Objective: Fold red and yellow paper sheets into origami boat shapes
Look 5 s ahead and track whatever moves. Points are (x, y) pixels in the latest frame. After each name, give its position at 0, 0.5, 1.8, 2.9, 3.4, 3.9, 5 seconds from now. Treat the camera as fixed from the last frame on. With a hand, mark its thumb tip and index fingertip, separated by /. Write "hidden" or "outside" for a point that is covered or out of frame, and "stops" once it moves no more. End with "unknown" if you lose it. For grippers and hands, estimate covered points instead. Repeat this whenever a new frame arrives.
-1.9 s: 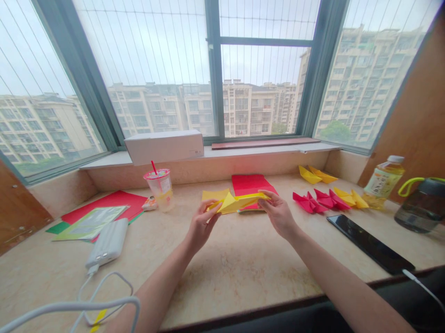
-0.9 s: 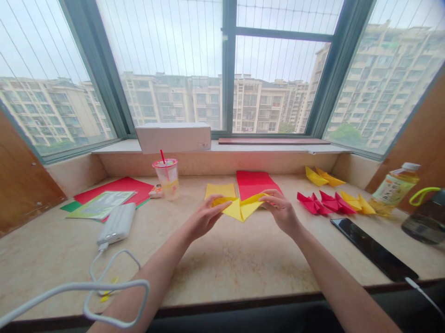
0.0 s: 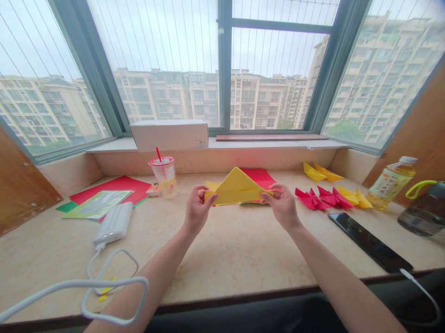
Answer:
left hand: (217, 195)/(209, 191) (213, 191)/(206, 191) (219, 195)/(221, 190) (213, 192)/(214, 185) (210, 191)/(210, 191) (214, 193)/(213, 192) (217, 199)/(221, 194)
right hand: (262, 193)/(271, 189) (261, 192)/(266, 196) (267, 190)/(271, 193) (263, 193)/(267, 192) (262, 194)/(265, 194) (262, 191)/(265, 192) (263, 195)/(258, 188)

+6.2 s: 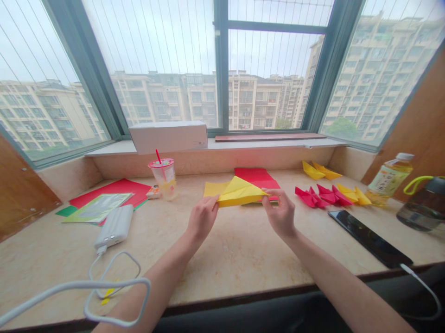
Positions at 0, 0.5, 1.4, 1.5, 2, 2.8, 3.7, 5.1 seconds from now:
folded yellow paper: (239, 191) (236, 192) (231, 199) (230, 201) (226, 199) (231, 193) (238, 200) (232, 196)
left hand: (216, 203)/(221, 197) (218, 203)/(219, 194) (220, 206)/(221, 200) (219, 207)/(222, 202) (225, 203)/(227, 211) (232, 206)/(234, 201) (233, 205)/(234, 208) (228, 200)/(229, 203)
right hand: (266, 196)/(266, 193) (262, 199)/(262, 197) (252, 212)/(250, 212) (250, 215)/(248, 214) (246, 217)/(241, 216) (247, 212)/(240, 207) (250, 200)/(244, 206) (248, 208)/(245, 191)

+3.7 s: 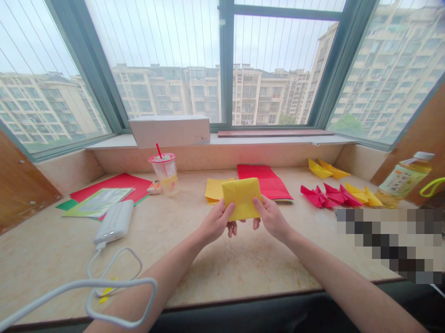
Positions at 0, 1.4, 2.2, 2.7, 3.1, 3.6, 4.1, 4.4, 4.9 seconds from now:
folded yellow paper: (242, 198) (235, 194) (242, 202) (243, 205) (243, 210) (245, 213) (239, 203) (244, 204) (244, 207)
left hand: (237, 203)/(237, 206) (231, 198)/(232, 201) (233, 202)/(231, 193) (234, 201)/(226, 184) (236, 203)/(238, 206) (240, 216)/(244, 198) (232, 205)/(231, 187) (239, 213)/(231, 186) (245, 219)/(248, 206)
right hand: (254, 198)/(248, 204) (252, 207)/(249, 189) (259, 198)/(255, 206) (258, 197)/(257, 190) (254, 201)/(250, 196) (254, 200)/(249, 193) (244, 214)/(237, 215) (245, 215)/(238, 214) (245, 217)/(238, 216)

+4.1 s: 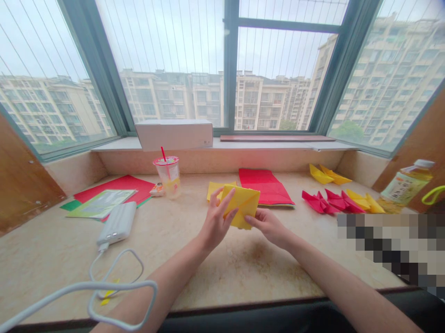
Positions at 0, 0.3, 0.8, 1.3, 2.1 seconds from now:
folded yellow paper: (241, 206) (246, 207) (247, 211) (242, 206) (249, 222)
left hand: (234, 209)/(234, 190) (241, 217)/(234, 189) (247, 223)/(250, 210) (244, 214)/(246, 218) (249, 225)/(244, 233)
right hand: (246, 218)/(239, 219) (248, 219)/(240, 217) (248, 221)/(240, 220) (250, 211)/(253, 229) (254, 209)/(257, 227)

